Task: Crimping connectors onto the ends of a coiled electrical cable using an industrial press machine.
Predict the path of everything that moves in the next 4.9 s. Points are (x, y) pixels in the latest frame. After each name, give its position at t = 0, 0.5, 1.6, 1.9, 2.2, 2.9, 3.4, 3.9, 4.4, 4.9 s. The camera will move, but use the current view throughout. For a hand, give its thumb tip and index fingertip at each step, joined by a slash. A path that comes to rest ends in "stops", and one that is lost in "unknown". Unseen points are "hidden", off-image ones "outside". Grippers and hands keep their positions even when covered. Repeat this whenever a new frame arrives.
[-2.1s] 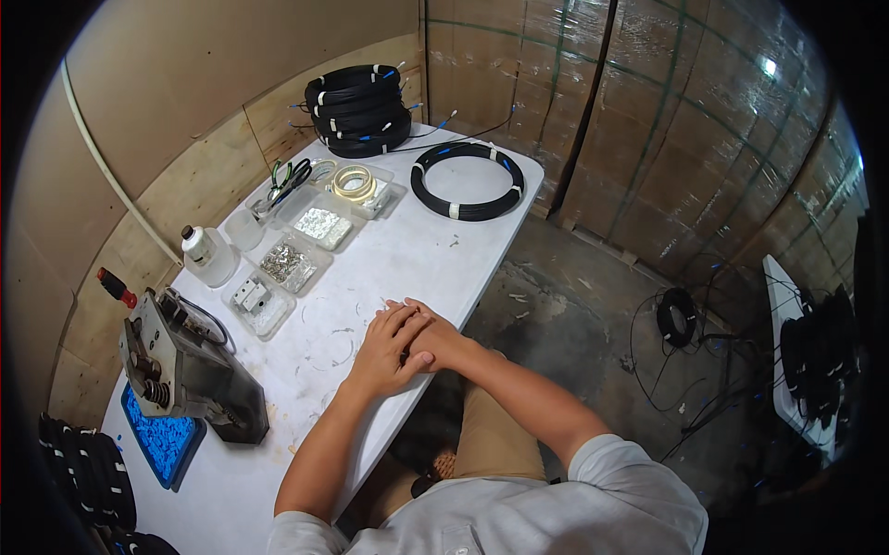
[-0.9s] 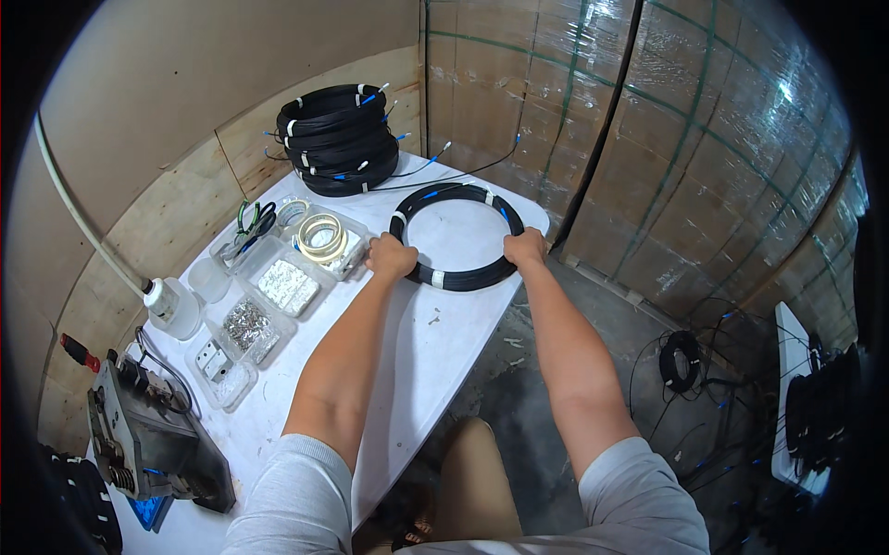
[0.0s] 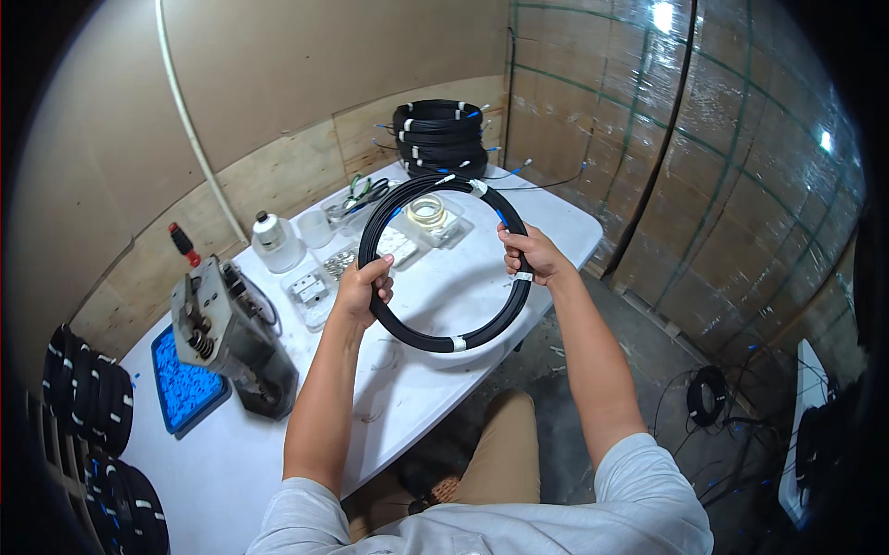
coiled black cable with white tape bands: (444, 262) (386, 292) (367, 297) (362, 299) (371, 291) (370, 292) (363, 286) (373, 267) (353, 277) (373, 296)
left hand: (390, 257)/(374, 274) (330, 292)/(324, 280) (324, 308)/(311, 287) (312, 307)/(304, 284) (317, 307)/(306, 281) (323, 312)/(308, 286) (304, 310)/(298, 285) (312, 275)/(310, 258) (322, 258)/(319, 272) (299, 268)/(299, 292)
right hand: (498, 234)/(497, 233) (444, 230)/(461, 215) (430, 254)/(433, 238) (458, 240)/(464, 217) (448, 251)/(448, 242) (453, 263)/(449, 248) (471, 252)/(447, 240) (413, 288)/(434, 251) (407, 303)/(417, 274) (422, 220)/(426, 200)

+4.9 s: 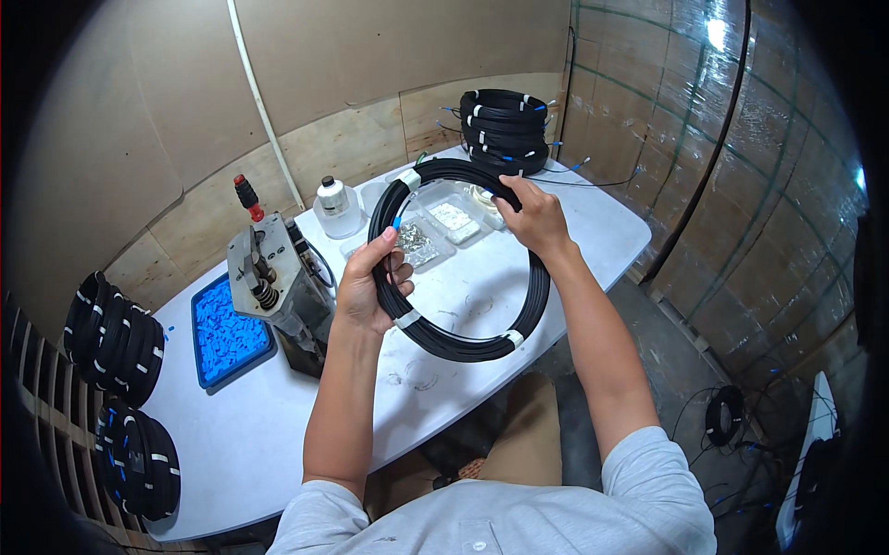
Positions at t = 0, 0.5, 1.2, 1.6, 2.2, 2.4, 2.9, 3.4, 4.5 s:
coiled black cable with white tape bands: (460, 259) (459, 264) (452, 261) (459, 256) (468, 281) (473, 250) (459, 231) (457, 248) (455, 246)
left hand: (388, 225)/(383, 249) (387, 224)/(385, 248) (362, 227)/(389, 223) (376, 244)/(367, 228) (423, 298)/(397, 272) (409, 239)/(383, 235) (389, 222)/(382, 221) (376, 236)/(382, 244) (388, 252)/(383, 245)
right hand: (499, 199)/(505, 180) (519, 198)/(514, 186) (510, 220)/(511, 213) (523, 228)/(526, 214) (543, 233)/(523, 233) (595, 228)/(544, 217) (561, 202)/(542, 218) (548, 215)/(530, 225) (550, 221)/(534, 235)

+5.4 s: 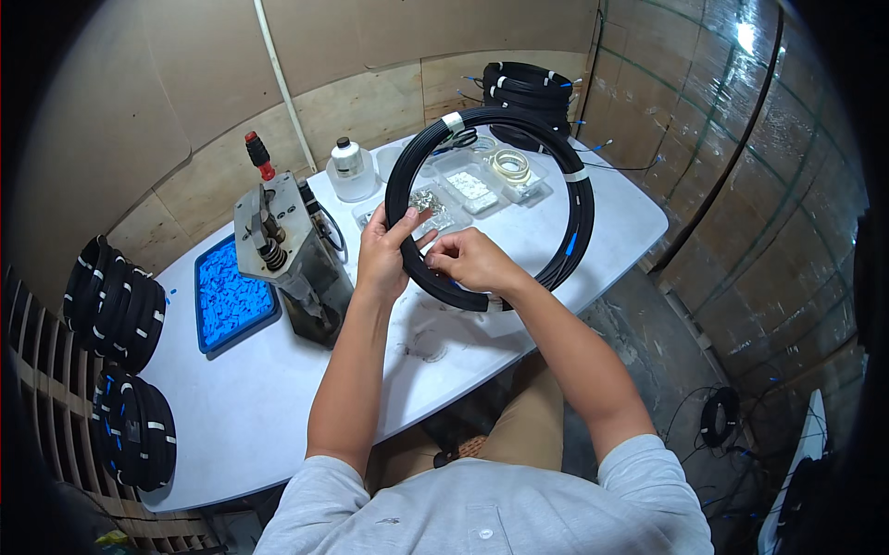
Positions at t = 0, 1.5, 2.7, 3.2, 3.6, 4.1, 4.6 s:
coiled black cable with white tape bands: (489, 210) (475, 245) (480, 268) (472, 277) (470, 293) (468, 305) (501, 305)
left hand: (412, 208)/(411, 200) (401, 224)/(404, 215) (425, 225)/(411, 215) (415, 243)/(406, 228) (411, 265)/(402, 252) (415, 275)/(414, 258) (458, 255)/(466, 243)
right hand: (427, 262)/(431, 271) (544, 215)/(543, 215) (542, 227)/(540, 233) (525, 250)/(525, 231) (526, 263)/(532, 251) (531, 311)/(556, 303) (488, 250)/(484, 230)

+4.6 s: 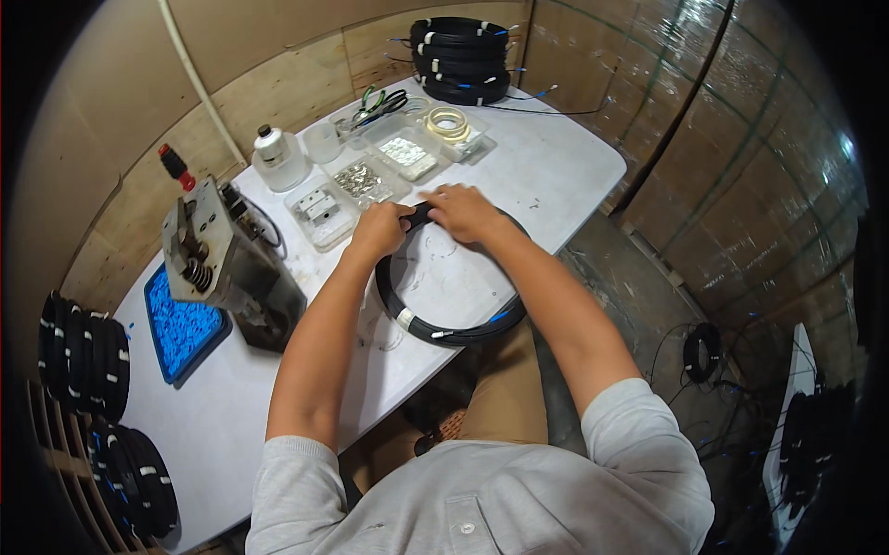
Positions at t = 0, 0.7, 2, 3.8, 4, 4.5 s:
coiled black cable with white tape bands: (454, 272) (450, 266) (424, 284) (401, 290) stops
left hand: (400, 226)/(407, 212) (399, 216)/(404, 201) (299, 319)/(295, 315) (268, 335)/(266, 325) stops
right hand: (432, 215)/(424, 195) (515, 252)/(527, 243) (326, 303)/(319, 297) (305, 310)/(291, 308) unknown

